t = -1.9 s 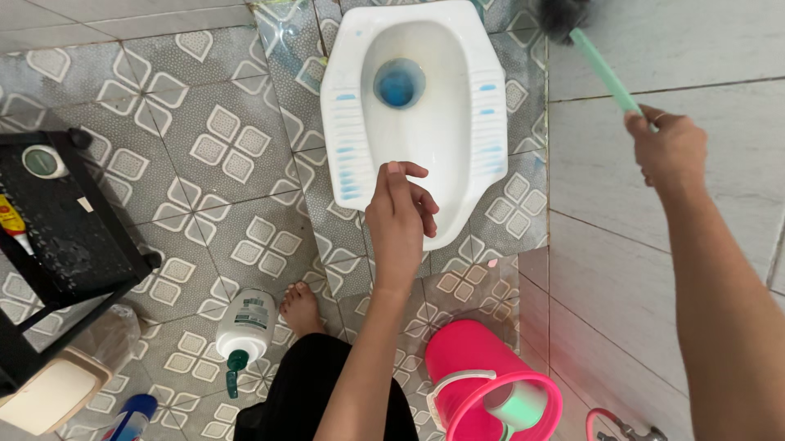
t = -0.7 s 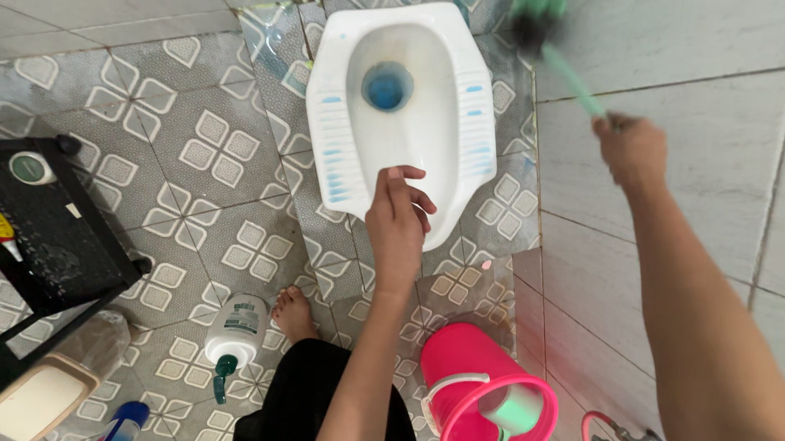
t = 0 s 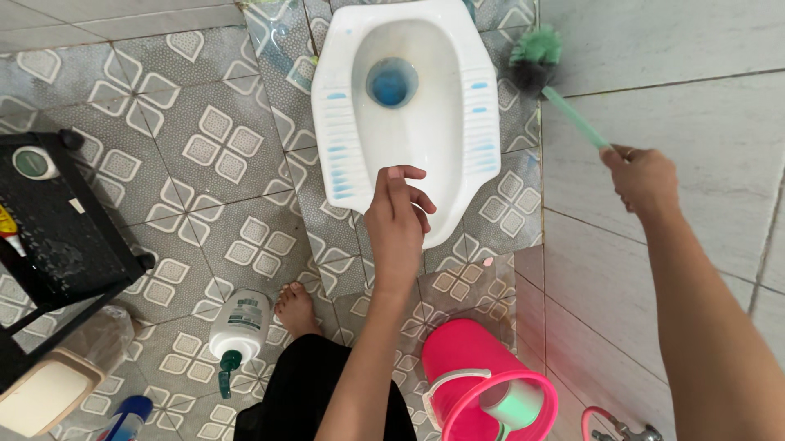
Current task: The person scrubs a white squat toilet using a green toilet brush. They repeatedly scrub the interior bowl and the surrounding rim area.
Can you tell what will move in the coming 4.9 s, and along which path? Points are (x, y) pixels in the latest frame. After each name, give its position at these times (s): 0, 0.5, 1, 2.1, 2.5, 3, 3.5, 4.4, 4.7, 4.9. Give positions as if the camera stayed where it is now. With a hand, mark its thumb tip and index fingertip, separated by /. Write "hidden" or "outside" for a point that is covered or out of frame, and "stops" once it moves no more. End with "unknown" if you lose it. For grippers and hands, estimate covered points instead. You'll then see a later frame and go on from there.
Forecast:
green toilet brush: (564, 107) (557, 96) (562, 27) (346, 70) (305, 73) (304, 118) (309, 102) (318, 143) (318, 79) (311, 72)
left hand: (392, 169)/(422, 179) (386, 165)/(418, 173) (357, 162)/(391, 167) (261, 181)/(298, 179) (239, 194)/(273, 190) (252, 199)/(278, 196) (253, 204)/(279, 199) (250, 203)/(267, 197) stops
right hand: (605, 151)/(609, 154) (595, 142)/(600, 145) (590, 83)/(591, 88) (388, 129)/(401, 114) (344, 134)/(346, 104) (336, 178)/(341, 154) (346, 162)/(353, 144) (352, 210)/(361, 190) (353, 134)/(360, 126) (340, 130)/(349, 122)

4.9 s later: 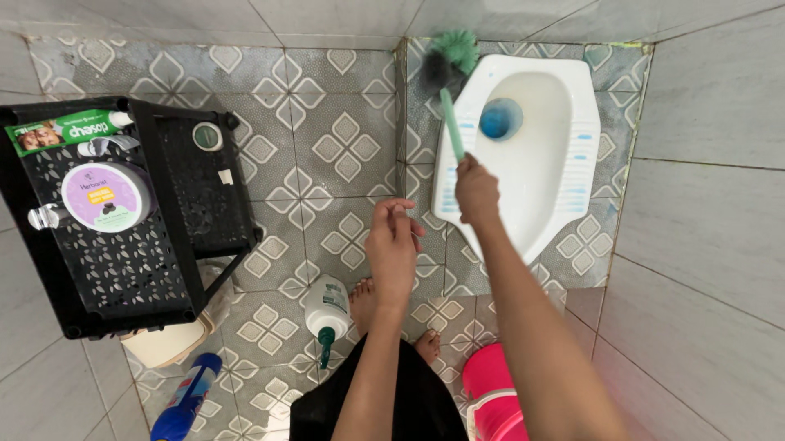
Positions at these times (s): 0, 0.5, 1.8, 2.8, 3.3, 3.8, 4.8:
green toilet brush: (449, 108) (449, 108) (483, 143) (442, 169) (448, 165) (448, 148) (430, 196)
left hand: (399, 208)/(412, 204) (398, 208)/(411, 205) (431, 228)/(441, 225) (449, 215)/(451, 223) (449, 207)/(444, 219) (448, 203)/(438, 212) (427, 237)/(424, 252)
right hand: (461, 161)/(462, 156) (459, 168)/(464, 160) (494, 213)/(504, 188) (460, 256)/(466, 227) (465, 253)/(474, 217) (468, 235)/(480, 206) (449, 285)/(459, 256)

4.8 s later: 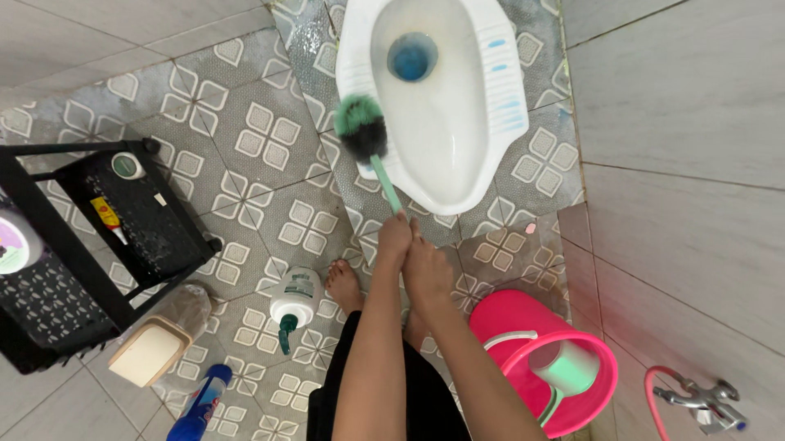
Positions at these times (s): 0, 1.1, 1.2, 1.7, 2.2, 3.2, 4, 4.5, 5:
green toilet brush: (380, 170) (389, 184) (388, 191) (383, 167) (379, 124) (393, 182) (387, 137) (377, 110) (381, 148)
left hand: (401, 211)/(407, 227) (410, 221)/(416, 235) (408, 228)/(415, 244) (403, 206)/(410, 222) (399, 166)/(407, 191) (411, 216)/(420, 235) (405, 174)/(410, 194) (395, 150)/(405, 174) (400, 185)/(410, 199)
right hand: (412, 251)/(417, 219) (421, 263)/(425, 231) (422, 271)/(425, 239) (414, 244)/(421, 215) (408, 206)/(418, 174) (423, 256)/(429, 227) (414, 214)/(424, 181) (404, 186)/(412, 156) (409, 223)/(418, 194)

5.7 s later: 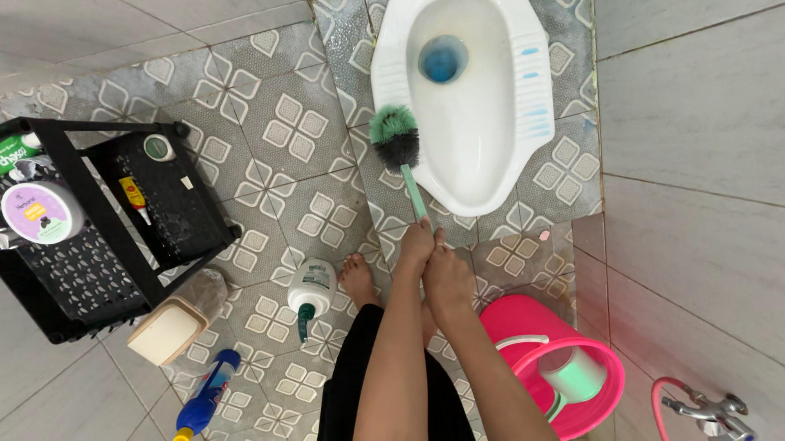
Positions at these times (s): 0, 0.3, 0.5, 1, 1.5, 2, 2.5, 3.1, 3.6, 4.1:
green toilet brush: (410, 180) (410, 167) (409, 148) (410, 120) (412, 129) (408, 154) (407, 154) (410, 150) (406, 151) (410, 140)
left hand: (424, 216)/(429, 234) (425, 202)/(431, 222) (425, 185)/(430, 202) (425, 158)/(430, 180) (428, 172)/(434, 194) (428, 196)/(415, 175) (429, 192)/(415, 170) (430, 190)/(416, 169) (424, 186)/(416, 173) (428, 172)/(419, 158)
right hand: (435, 258)/(446, 229) (435, 241)/(444, 216) (434, 225)/(444, 196) (432, 197)/(443, 169) (430, 215)/(440, 177) (439, 231)/(437, 198) (437, 226)/(436, 195) (438, 229)/(438, 193) (435, 229)/(435, 193) (443, 221)/(443, 185)

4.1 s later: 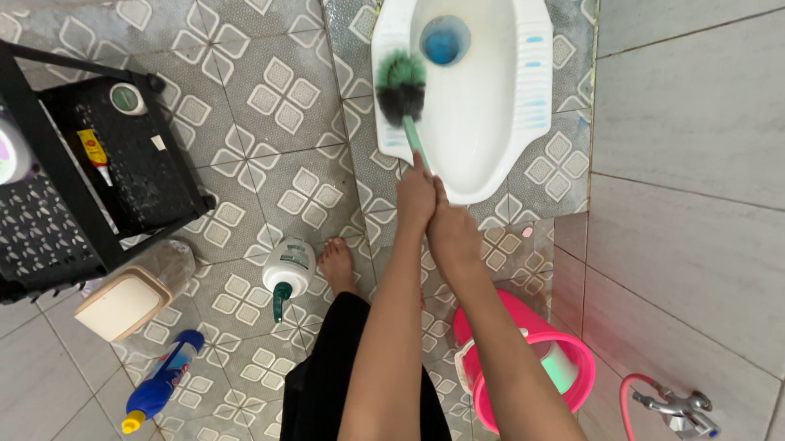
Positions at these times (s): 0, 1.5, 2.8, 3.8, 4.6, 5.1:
green toilet brush: (411, 130) (411, 167) (409, 165) (420, 162) (410, 80) (416, 25)
left hand: (426, 165)/(416, 151) (428, 206)/(414, 185) (423, 201)/(408, 181) (439, 204)/(422, 183) (423, 121)/(410, 104) (430, 73)/(420, 56)
right hand: (440, 213)/(442, 177) (441, 246)/(441, 211) (440, 246)/(440, 209) (451, 247)/(452, 208) (437, 154)/(440, 118) (440, 103)/(445, 65)

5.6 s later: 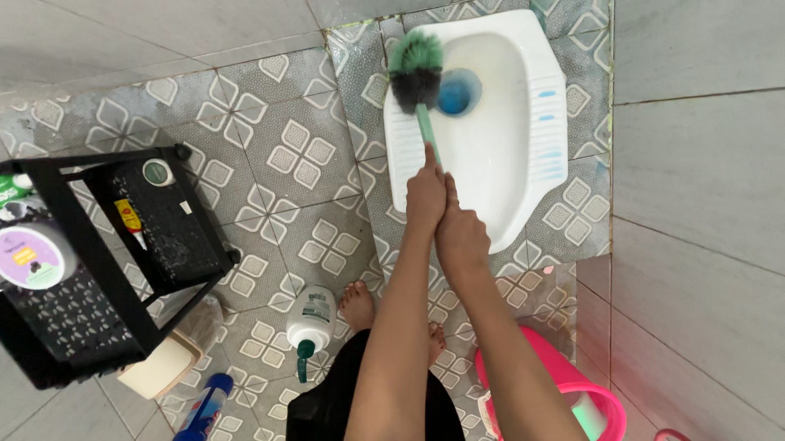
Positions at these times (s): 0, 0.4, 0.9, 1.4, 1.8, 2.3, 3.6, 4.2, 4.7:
green toilet brush: (424, 120) (422, 175) (423, 227) (432, 242) (442, 257) (438, 244) (423, 231) (422, 226) (426, 213)
left hand: (439, 163)/(428, 143) (436, 217)/(421, 192) (436, 265)/(423, 239) (447, 280)/(432, 255) (453, 293)/(438, 267) (446, 277)/(434, 253) (433, 260)/(430, 246) (432, 254)/(423, 236) (436, 241)/(428, 224)
right hand: (447, 214)/(452, 171) (448, 266)/(450, 226) (452, 320)/(453, 277) (464, 335)/(463, 293) (472, 349)/(474, 310) (470, 333)/(468, 295) (453, 321)/(454, 282) (448, 315)/(450, 279) (453, 296)/(454, 262)

